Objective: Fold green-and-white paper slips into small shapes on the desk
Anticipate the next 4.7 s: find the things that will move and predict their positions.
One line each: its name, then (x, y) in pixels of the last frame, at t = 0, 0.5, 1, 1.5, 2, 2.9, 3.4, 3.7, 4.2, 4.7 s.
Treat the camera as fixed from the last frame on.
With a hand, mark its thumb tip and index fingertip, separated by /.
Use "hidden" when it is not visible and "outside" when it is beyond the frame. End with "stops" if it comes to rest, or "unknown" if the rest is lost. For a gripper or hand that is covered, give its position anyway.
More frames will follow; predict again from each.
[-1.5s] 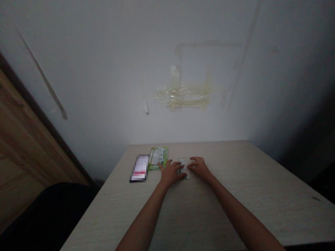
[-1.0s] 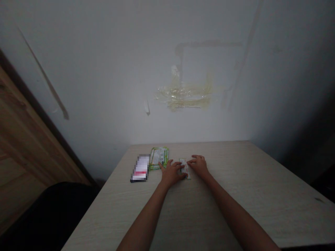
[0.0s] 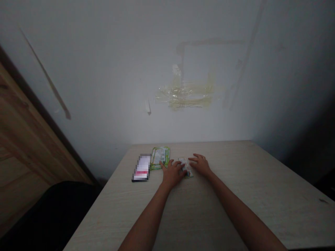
left hand: (186, 171)/(186, 165) (184, 170)/(185, 165) (184, 171)/(184, 166) (184, 169)/(185, 168) (185, 170)/(184, 168) (181, 169)/(178, 158) (183, 170)/(184, 166) (182, 170)/(184, 166) (182, 171)/(186, 167) (186, 180)/(186, 168)
right hand: (191, 163)/(189, 158) (190, 174)/(189, 165) (191, 173)/(189, 166) (190, 171)/(189, 167) (190, 171)/(190, 169) (198, 167)/(193, 158) (195, 170)/(190, 167) (194, 172)/(189, 167) (192, 178)/(189, 168) (192, 179)/(189, 169)

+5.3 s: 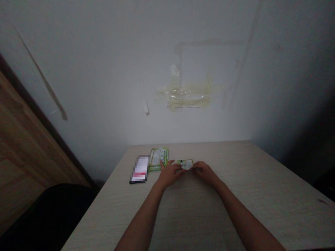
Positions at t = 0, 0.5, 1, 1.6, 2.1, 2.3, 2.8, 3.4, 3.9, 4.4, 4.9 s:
left hand: (184, 171)/(185, 170) (182, 170)/(180, 170) (181, 169)/(177, 167) (183, 171)/(184, 167) stops
right hand: (194, 171)/(191, 169) (193, 168)/(192, 165) (193, 169)/(193, 158) (190, 173)/(188, 168) (190, 174)/(188, 171) (190, 174)/(188, 172) (190, 174)/(189, 174) (191, 170)/(189, 168) (188, 168)/(189, 167) stops

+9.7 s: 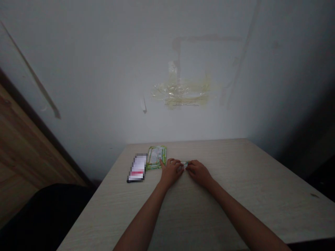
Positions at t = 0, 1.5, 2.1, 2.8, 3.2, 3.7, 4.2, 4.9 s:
right hand: (189, 170)/(186, 170) (188, 173)/(185, 173) (192, 169)/(190, 166) (192, 168)/(192, 167) (194, 165)/(195, 164) (195, 165)/(194, 164) (195, 167)/(193, 164) (191, 169)/(191, 169)

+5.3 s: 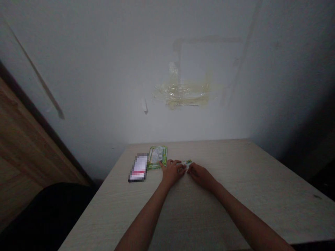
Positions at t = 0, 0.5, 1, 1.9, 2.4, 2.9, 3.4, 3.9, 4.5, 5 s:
right hand: (191, 172)/(190, 172) (193, 170)/(192, 168) (193, 167)/(192, 167) (194, 162)/(195, 162) (196, 162)/(196, 162) (195, 164)/(194, 164) (193, 167)/(192, 167) (192, 170)/(191, 171) (192, 170)/(190, 170) (192, 169)/(191, 168)

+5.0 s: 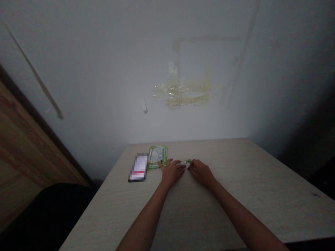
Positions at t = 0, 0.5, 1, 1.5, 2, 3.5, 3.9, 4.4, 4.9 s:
right hand: (192, 168)/(191, 167) (194, 163)/(194, 163) (195, 162)/(196, 161) (195, 163)/(194, 163) (193, 165)/(192, 166) (192, 170)/(187, 167) (191, 170)/(186, 168) (190, 171)/(186, 170) (187, 171)/(186, 170)

